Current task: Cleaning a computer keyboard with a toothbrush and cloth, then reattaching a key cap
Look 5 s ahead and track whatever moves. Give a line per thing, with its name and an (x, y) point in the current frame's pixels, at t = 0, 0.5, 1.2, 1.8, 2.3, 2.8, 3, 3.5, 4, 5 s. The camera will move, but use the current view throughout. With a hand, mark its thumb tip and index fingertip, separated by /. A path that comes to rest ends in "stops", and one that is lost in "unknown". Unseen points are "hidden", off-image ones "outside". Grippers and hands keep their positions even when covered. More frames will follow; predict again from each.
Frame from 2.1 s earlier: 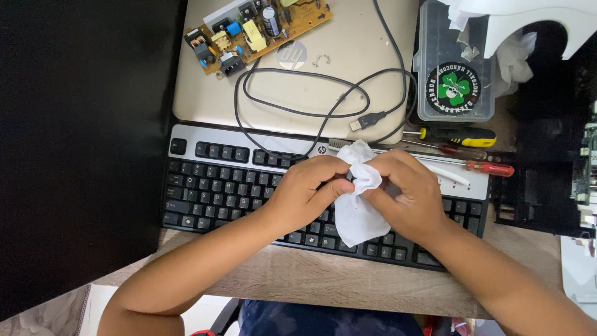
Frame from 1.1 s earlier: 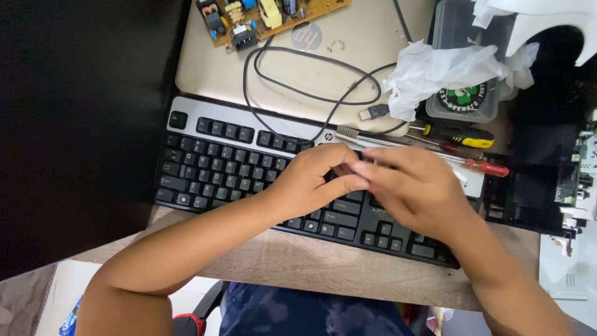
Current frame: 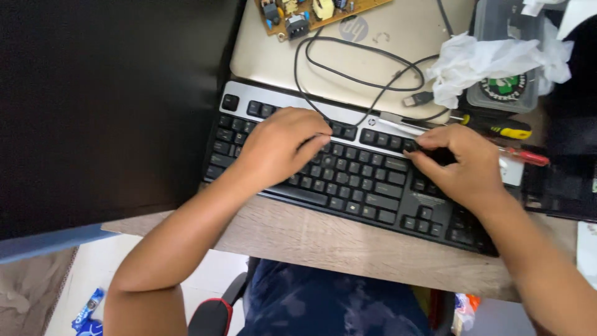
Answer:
black key cap: (409, 146) (337, 153) (330, 153) hidden hidden hidden hidden hidden hidden hidden
left hand: (326, 137)/(327, 135) (333, 152)/(328, 149) (328, 142)/(327, 141) (323, 159)/(317, 152) (325, 158)/(321, 152) (324, 143)/(320, 144) (323, 139)/(318, 143) (320, 138)/(315, 144) (322, 149)/(315, 150) (326, 161)/(322, 153)
right hand: (410, 153)/(424, 144) (337, 160)/(338, 150) (334, 164)/(334, 151) (332, 164)/(339, 163) (334, 163)/(333, 157) (335, 163)/(337, 159) (330, 162)/(335, 161) (335, 157)/(336, 155) (333, 157)/(338, 162) (332, 165)/(340, 170)

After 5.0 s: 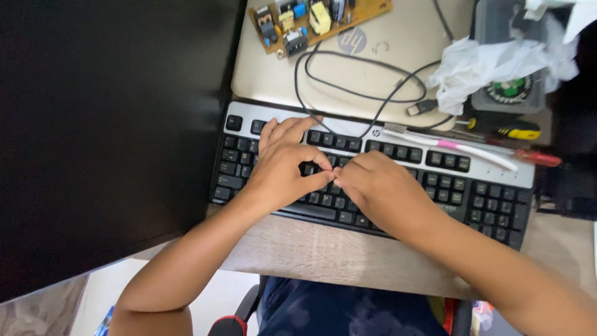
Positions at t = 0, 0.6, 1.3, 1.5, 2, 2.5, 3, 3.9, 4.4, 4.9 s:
left hand: (334, 177)/(329, 169) (328, 174)/(327, 167) (337, 176)/(333, 173) (338, 179)/(343, 175) (340, 174)/(341, 169) (345, 177)/(342, 172) (348, 183)/(343, 167) (339, 180)/(335, 168) (342, 183)/(330, 171) (346, 184)/(344, 168)
right hand: (341, 181)/(348, 185) (340, 176)/(343, 177) (367, 192)/(358, 176) (433, 195)/(426, 170) (489, 200)/(485, 178) (484, 209)/(483, 181) (483, 210)/(479, 184) (482, 208)/(475, 185) (479, 212)/(475, 188) (480, 214)/(475, 189)

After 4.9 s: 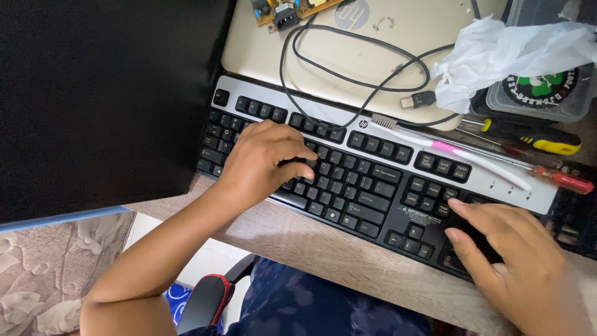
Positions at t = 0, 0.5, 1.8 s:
left hand: (314, 174)/(315, 158) (319, 171)/(312, 161) (317, 207)/(308, 167)
right hand: (452, 233)/(453, 204) (450, 234)/(452, 204) (445, 237)/(443, 212)

